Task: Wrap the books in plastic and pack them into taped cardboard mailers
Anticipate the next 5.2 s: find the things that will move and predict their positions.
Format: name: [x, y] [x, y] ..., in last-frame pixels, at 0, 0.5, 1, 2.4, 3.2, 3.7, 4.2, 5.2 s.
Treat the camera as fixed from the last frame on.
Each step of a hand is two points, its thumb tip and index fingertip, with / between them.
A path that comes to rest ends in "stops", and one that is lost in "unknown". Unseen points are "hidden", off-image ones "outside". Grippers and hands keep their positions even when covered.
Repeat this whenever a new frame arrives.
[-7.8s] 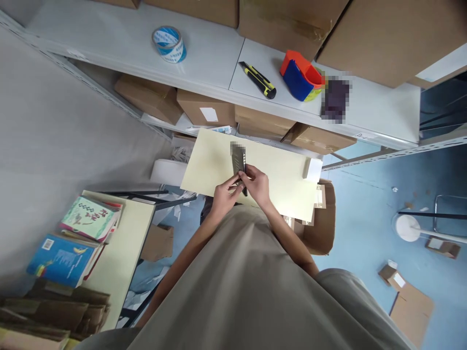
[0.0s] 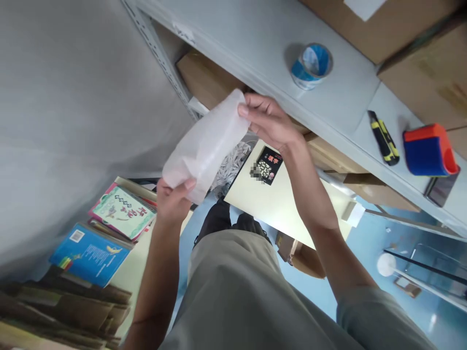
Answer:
black crossword puzzle book: [267, 165] [267, 165] [267, 165] [279, 166] [344, 221] [324, 217] [320, 215] [320, 215]
white foam wrapping sheet: [206, 148] [312, 205] [325, 220] [285, 204] [294, 206] [300, 208] [303, 208] [304, 211]
left hand: [195, 180]/[188, 170] [354, 242]/[342, 233] [330, 236]/[332, 235] [275, 165]/[272, 165] [346, 220]/[331, 216] [327, 217]/[314, 215] [319, 214]/[314, 215] [321, 218]/[313, 212]
right hand: [242, 108]/[238, 120] [420, 184]/[392, 168] [377, 256]/[360, 235] [332, 240]/[331, 242] [331, 227]/[329, 227] [333, 231]/[329, 233] [336, 232]/[333, 234] [326, 230]/[321, 228]

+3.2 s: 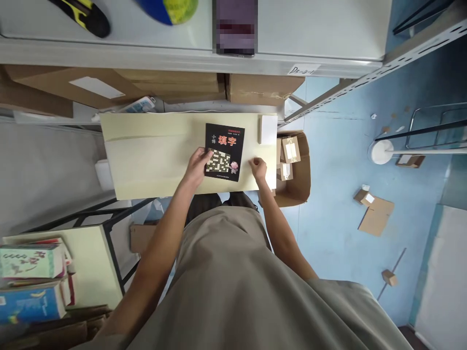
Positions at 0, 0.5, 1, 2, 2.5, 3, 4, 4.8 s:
black crossword puzzle book: [223, 153] [232, 156] [235, 154] [229, 155] [230, 154] [231, 154] [222, 155] [221, 156]
white foam wrapping sheet: [191, 163] [196, 162] [196, 161] [197, 164] [199, 162] [195, 156] [196, 157] [208, 158]
left hand: [213, 151]/[208, 155] [229, 155]/[224, 159] [230, 154]/[227, 158] [230, 158]/[221, 157] [237, 157]/[222, 156] [244, 176]/[240, 163] [208, 174]/[210, 175] [207, 168]/[207, 163]
right hand: [250, 160]/[251, 161] [255, 164]/[254, 167] [255, 163]/[255, 167] [240, 168]/[237, 168] [243, 160]/[245, 160] [238, 159]/[242, 163] [207, 148]/[207, 139] [227, 164]/[231, 163]

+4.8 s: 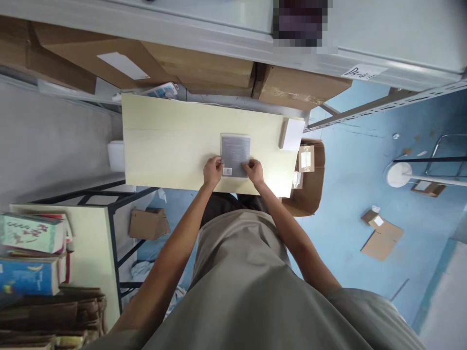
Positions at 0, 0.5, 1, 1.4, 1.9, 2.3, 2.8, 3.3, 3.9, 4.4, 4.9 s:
black crossword puzzle book: [235, 156] [227, 154] [222, 156] [217, 156] [220, 154] stops
white foam wrapping sheet: [223, 156] [211, 154] [211, 155] [206, 156] [211, 155] stops
yellow and black utility knife: hidden outside outside outside outside [181, 98] [210, 164] [201, 148] [199, 150] [199, 166] [198, 187]
left hand: [222, 165]/[222, 160] [214, 163]/[216, 160] [198, 159]/[201, 160] [189, 156]/[193, 158] [65, 68]/[83, 39] [178, 160]/[187, 153] [197, 170]/[197, 158] [192, 160]/[195, 143] [193, 158]/[195, 144] [195, 161]/[196, 145] [197, 162]/[196, 145]
right hand: [243, 165]/[247, 164] [222, 164]/[224, 163] [216, 166]/[223, 157] [201, 160]/[208, 147] outside [160, 122]/[173, 99] [200, 173]/[209, 163] [197, 157]/[201, 145] [197, 160]/[199, 145] [197, 176]/[198, 162] [197, 195]/[197, 184]

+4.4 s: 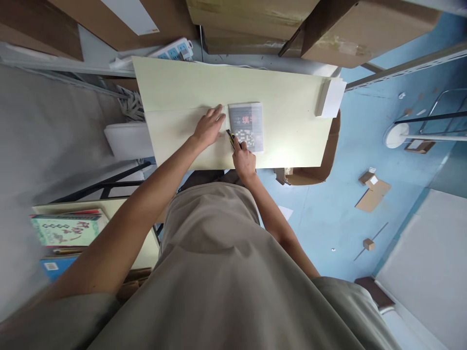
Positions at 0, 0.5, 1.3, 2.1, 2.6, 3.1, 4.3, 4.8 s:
black crossword puzzle book: [247, 127] [247, 127] [247, 127] [247, 127] [245, 128] [270, 131] [179, 122] [170, 103]
white foam wrapping sheet: [247, 127] [247, 127] [247, 127] [247, 127] [248, 129] [279, 133] [176, 123] [167, 103]
yellow and black utility knife: [234, 142] [237, 164] outside outside stops
left hand: [232, 136]/[229, 118] [235, 137]/[230, 117] outside [229, 145]/[232, 141] [241, 148]/[242, 139] unknown
right hand: [239, 151]/[235, 137] [243, 171]/[237, 160] outside [276, 109]/[277, 103] [259, 132]/[260, 130] [298, 135]/[292, 132] [189, 131]/[190, 121] unknown

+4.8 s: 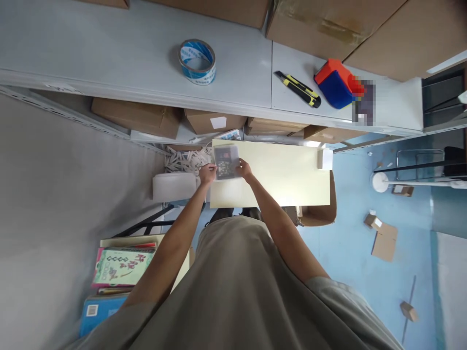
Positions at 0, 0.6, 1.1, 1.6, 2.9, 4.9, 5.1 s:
brown cardboard mailer box: hidden hidden outside outside outside [261, 171] [259, 168]
left hand: [216, 168]/[217, 169] [223, 182]/[223, 180] [198, 261]/[206, 247] outside outside [273, 180]/[269, 170] [273, 183]/[265, 174]

